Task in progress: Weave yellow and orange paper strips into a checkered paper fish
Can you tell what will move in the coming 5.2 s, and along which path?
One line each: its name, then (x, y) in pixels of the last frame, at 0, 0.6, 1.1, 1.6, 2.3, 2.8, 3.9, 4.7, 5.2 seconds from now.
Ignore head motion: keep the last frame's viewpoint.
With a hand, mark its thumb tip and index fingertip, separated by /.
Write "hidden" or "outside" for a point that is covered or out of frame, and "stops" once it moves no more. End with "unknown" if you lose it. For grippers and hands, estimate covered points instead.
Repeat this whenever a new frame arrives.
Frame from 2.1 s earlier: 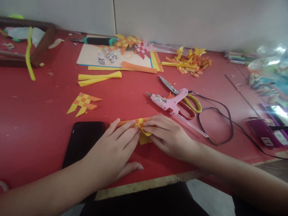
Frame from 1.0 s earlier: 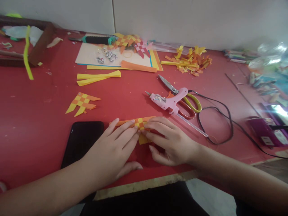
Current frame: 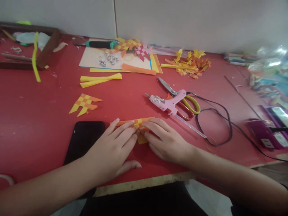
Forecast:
woven yellow and orange paper strips: (140, 126) (140, 127) (140, 128) (143, 130) (147, 125) (144, 117) (140, 139) stops
left hand: (142, 162)/(138, 134) (141, 162)/(139, 134) (141, 163)/(139, 134) (141, 138)/(140, 126) (148, 128)/(139, 126) (151, 126)/(149, 110) (133, 151)/(137, 145) (134, 146)/(138, 131) (138, 136)/(137, 130)
right hand: (150, 136)/(144, 137) (151, 135)/(143, 136) (152, 137)/(141, 124) (148, 122)/(145, 118) (157, 114)/(158, 105) (147, 122)/(152, 106) (155, 132)/(146, 132) (150, 137)/(145, 123) (154, 132)/(145, 126)

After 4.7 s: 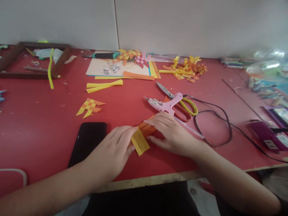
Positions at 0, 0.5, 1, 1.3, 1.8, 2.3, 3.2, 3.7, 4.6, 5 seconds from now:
woven yellow and orange paper strips: (139, 138) (138, 139) (141, 132) (145, 127) (148, 127) (146, 129) (146, 127) (142, 132) (147, 136) (147, 139)
left hand: (133, 145)/(137, 131) (138, 137)/(136, 131) (148, 134)/(140, 119) (142, 128)/(142, 128) (142, 130)/(146, 134) (145, 129)/(140, 115) (142, 125)/(137, 120) (143, 126)/(138, 117) (147, 131)/(149, 127) (146, 135)/(148, 132)
right hand: (149, 137)/(144, 124) (152, 132)/(143, 127) (153, 128)/(151, 124) (160, 129)/(158, 134) (164, 129)/(162, 132) (186, 133)/(171, 129) (161, 130)/(157, 130) (182, 130)/(173, 121) (150, 134)/(150, 130) (151, 133)/(150, 134)

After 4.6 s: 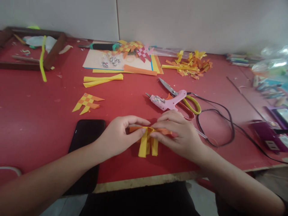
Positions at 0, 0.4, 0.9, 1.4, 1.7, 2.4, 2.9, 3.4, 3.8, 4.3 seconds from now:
woven yellow and orange paper strips: (148, 135) (148, 139) (144, 136) (145, 136) (146, 137) (144, 129) (145, 130) (144, 137) (147, 139) (150, 132)
left hand: (148, 130)/(150, 125) (147, 134)/(150, 131) (146, 126)/(143, 129) (146, 130)/(145, 127) (149, 130)/(146, 122) (143, 119)/(139, 112) (145, 122)/(142, 122) (149, 129)/(146, 129) (150, 120)/(153, 131) (151, 128)/(148, 124)
right hand: (151, 133)/(151, 129) (153, 132)/(151, 133) (150, 141)/(154, 136) (156, 137)/(145, 137) (157, 138)/(143, 124) (162, 124)/(161, 112) (168, 139)/(158, 128) (153, 137)/(149, 137) (153, 132)/(153, 133) (159, 127)/(156, 124)

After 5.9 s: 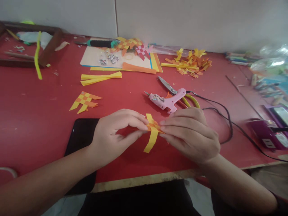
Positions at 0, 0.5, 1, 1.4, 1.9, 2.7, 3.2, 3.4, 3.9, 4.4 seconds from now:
woven yellow and orange paper strips: (153, 127) (154, 130) (152, 136) (150, 136) (148, 133) (145, 127) (143, 120) (141, 117) stops
pink hot glue gun: (168, 101) (168, 101) (168, 101) (168, 101) (168, 101) (168, 101) (168, 104) (185, 93) (175, 118) (174, 118)
left hand: (144, 129)/(147, 131) (146, 132)/(148, 128) (150, 131)/(147, 117) (151, 134)/(150, 123) (147, 134)/(148, 117) (141, 121)/(140, 109) (134, 112)/(136, 105) (132, 110)/(133, 104) (130, 108)/(132, 101) (132, 109)/(133, 102)
right hand: (160, 130)/(161, 130) (162, 129)/(162, 131) (157, 132)/(160, 134) (154, 129)/(155, 128) (149, 135)/(151, 128) (176, 106)/(170, 107) (180, 105)/(167, 97) (189, 103)/(184, 89) (173, 121)/(169, 119) (172, 121)/(172, 123)

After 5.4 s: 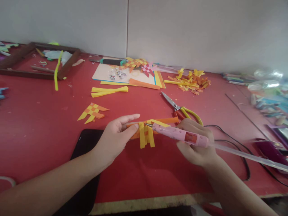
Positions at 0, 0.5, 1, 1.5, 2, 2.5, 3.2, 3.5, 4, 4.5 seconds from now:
woven yellow and orange paper strips: (145, 131) (145, 131) (144, 128) (151, 134) (154, 148) (154, 149) (155, 146) (155, 145) (155, 148) (156, 151)
pink hot glue gun: (180, 134) (180, 135) (201, 116) (183, 118) stops
left hand: (139, 123)/(139, 115) (140, 125)/(139, 115) (135, 120)/(137, 115) (143, 124)/(144, 119) (151, 135)/(147, 137) (150, 140)/(155, 140) unknown
right hand: (179, 137)/(181, 140) (179, 138)/(180, 140) (193, 123)/(190, 113) (183, 126)/(174, 119) (165, 142)/(163, 136) (164, 148)/(161, 145) (161, 141)/(159, 139) (161, 142)/(164, 141) (160, 143)/(159, 143) (159, 144)/(159, 149)

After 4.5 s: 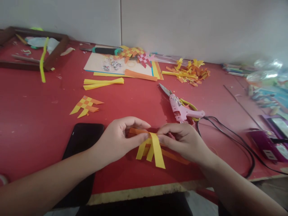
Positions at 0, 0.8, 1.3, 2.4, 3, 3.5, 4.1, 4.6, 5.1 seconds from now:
woven yellow and orange paper strips: (152, 143) (152, 148) (155, 149) (150, 143) (148, 140) (155, 135) (156, 139) (156, 140) (155, 143)
left hand: (149, 134)/(148, 129) (151, 139)/(148, 129) (155, 143)/(149, 132) (151, 135)/(150, 128) (150, 131)/(147, 124) (149, 146)/(162, 149) (154, 140)/(152, 141) (156, 141)/(154, 136) (155, 141)/(155, 139)
right hand: (156, 136)/(155, 141) (155, 141)/(154, 143) (155, 143)/(157, 146) (157, 138)/(152, 139) (171, 142)/(154, 137) (162, 137)/(162, 142) (162, 138)/(161, 137) (162, 136)/(162, 141) (161, 136)/(160, 139)

